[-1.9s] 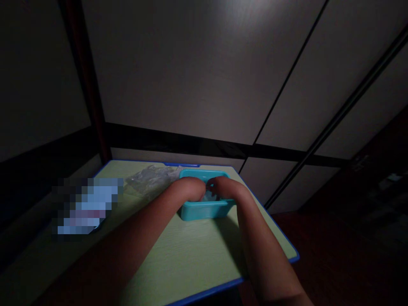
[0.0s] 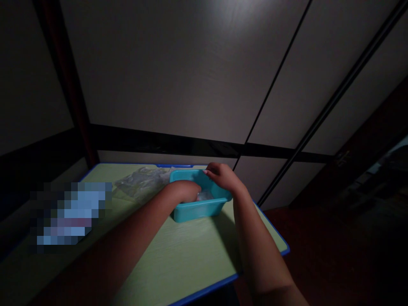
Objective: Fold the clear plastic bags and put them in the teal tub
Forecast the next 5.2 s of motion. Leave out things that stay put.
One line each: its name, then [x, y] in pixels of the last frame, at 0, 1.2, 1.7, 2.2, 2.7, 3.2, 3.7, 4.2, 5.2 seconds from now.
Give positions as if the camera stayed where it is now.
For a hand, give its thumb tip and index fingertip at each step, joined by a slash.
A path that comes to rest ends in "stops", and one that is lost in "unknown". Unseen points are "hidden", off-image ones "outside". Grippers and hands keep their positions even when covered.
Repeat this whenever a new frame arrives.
teal plastic tub: [200, 197] [207, 193] [211, 187] [212, 185] [215, 180] stops
folded clear plastic bag: [205, 195] [215, 176] stops
left hand: [198, 200]/[198, 197] [200, 176]/[195, 168] [203, 186]/[190, 189] [211, 193]/[192, 193] [208, 183]/[200, 177] [206, 167]/[198, 150] [162, 190]/[159, 184] [159, 203]/[156, 193] [160, 206]/[159, 196]
right hand: [204, 172]/[206, 174] [220, 176]/[219, 173] [225, 173]/[226, 174] [218, 164]/[224, 175] [215, 166]/[217, 171] [223, 163]/[223, 168] [222, 162]/[221, 172] [225, 157]/[222, 164] [163, 202]/[167, 206]

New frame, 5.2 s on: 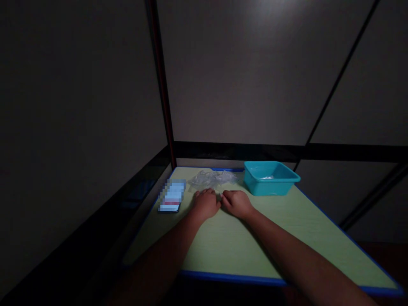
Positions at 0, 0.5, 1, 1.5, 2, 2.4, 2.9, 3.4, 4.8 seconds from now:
clear glove-shaped plastic bag: [208, 182] [210, 177] [221, 193] [225, 208] [234, 206] [231, 218] [234, 222] stops
left hand: [219, 201]/[216, 193] [199, 168]/[200, 169] [215, 180]/[217, 183] [219, 187]/[216, 190] [207, 177]/[219, 183] [223, 192]/[223, 188] [228, 203]/[228, 205] [226, 205]/[228, 203] [225, 201]/[220, 207]
right hand: [221, 197]/[224, 201] [231, 188]/[232, 193] [229, 189]/[229, 185] [228, 192]/[231, 198] [232, 185]/[234, 190] [231, 191]/[232, 194] [230, 192]/[230, 190] [229, 194]/[229, 183] [222, 187]/[223, 178]

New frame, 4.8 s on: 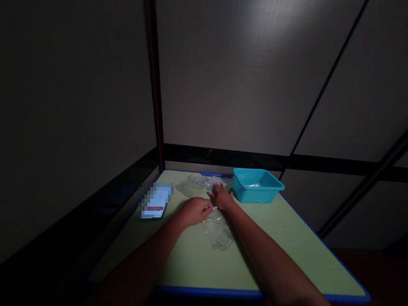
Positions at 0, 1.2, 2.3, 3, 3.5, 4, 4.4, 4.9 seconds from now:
crumpled clear plastic bag: [214, 184] [214, 195] [208, 189] [205, 190] [206, 191] [204, 191] [204, 190] [207, 189]
left hand: [212, 208]/[206, 214] [200, 183]/[207, 189] [186, 176]/[196, 184] [178, 172]/[181, 184] [196, 187]/[194, 183] [208, 207]/[206, 198] stops
right hand: [210, 193]/[212, 184] [212, 187]/[210, 183] [217, 180]/[216, 177] unknown

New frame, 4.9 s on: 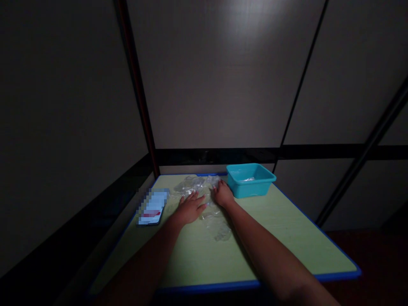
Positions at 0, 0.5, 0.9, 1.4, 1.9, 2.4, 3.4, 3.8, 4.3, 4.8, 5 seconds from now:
left hand: [206, 205]/[205, 197] [206, 204]/[206, 196] [200, 189]/[199, 186] [194, 186]/[196, 187] [190, 185]/[191, 194] [174, 178]/[178, 186] [205, 200]/[205, 198] [196, 195]/[186, 194] [203, 202]/[201, 196] [202, 202]/[199, 199] [202, 202]/[200, 200]
right hand: [215, 187]/[218, 181] [217, 178]/[215, 170] [209, 178]/[205, 177] [205, 182]/[204, 179] [213, 181]/[213, 175] [217, 178]/[216, 181] [214, 183]/[212, 188] [218, 183]/[216, 185] [211, 188]/[210, 177] [208, 195]/[211, 197] [209, 197]/[211, 197]

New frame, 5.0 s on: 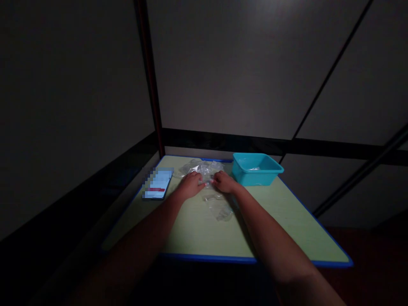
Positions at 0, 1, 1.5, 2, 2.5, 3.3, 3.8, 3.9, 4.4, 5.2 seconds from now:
clear glove-shaped plastic bag: [219, 207] [219, 207] [219, 207] [219, 207] [219, 207] [222, 203] [218, 190] [216, 189] [226, 190] [226, 201]
left hand: [205, 185]/[202, 182] [202, 177]/[202, 180] [206, 181]/[203, 179] [205, 188]/[200, 177] [206, 178]/[207, 174] [214, 186]/[212, 189] [200, 168]/[198, 170] [196, 165]/[194, 168] [199, 168]/[198, 169] [217, 194]/[223, 177]
right hand: [211, 181]/[214, 181] [214, 191]/[209, 189] [211, 183]/[208, 173] [211, 179]/[213, 171] [220, 189]/[221, 180] [222, 205]/[224, 188] [226, 192]/[224, 183] [226, 186]/[226, 186] [229, 179]/[230, 186] [226, 179]/[224, 188]

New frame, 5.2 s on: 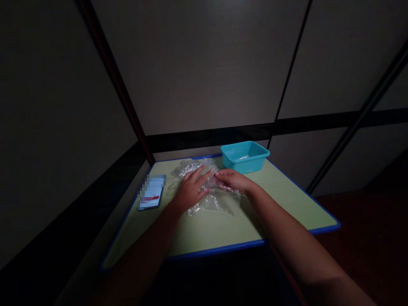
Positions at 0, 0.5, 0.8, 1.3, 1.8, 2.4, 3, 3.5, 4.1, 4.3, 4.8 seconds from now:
clear glove-shaped plastic bag: [214, 196] [206, 201] [198, 195] [206, 195] [206, 190] [211, 179] [223, 197] [227, 195] [225, 206] [223, 209] [223, 209]
left hand: [210, 190]/[213, 172] [203, 176]/[206, 183] [191, 167]/[196, 174] [201, 179]/[197, 188] [198, 176]/[195, 181] [190, 173]/[187, 174] [218, 199]/[218, 202] [214, 193]/[216, 187] [210, 220]/[215, 194] [211, 211]/[214, 193] [219, 210]/[222, 195]
right hand: [214, 173]/[215, 183] [215, 199]/[212, 194] [214, 187]/[219, 185] [219, 169]/[223, 173] [222, 165]/[225, 171] [229, 158]/[230, 164] [227, 174]/[229, 176] [238, 188]/[241, 191] [236, 188]/[231, 177] [232, 186]/[228, 182] [231, 197]/[228, 188]

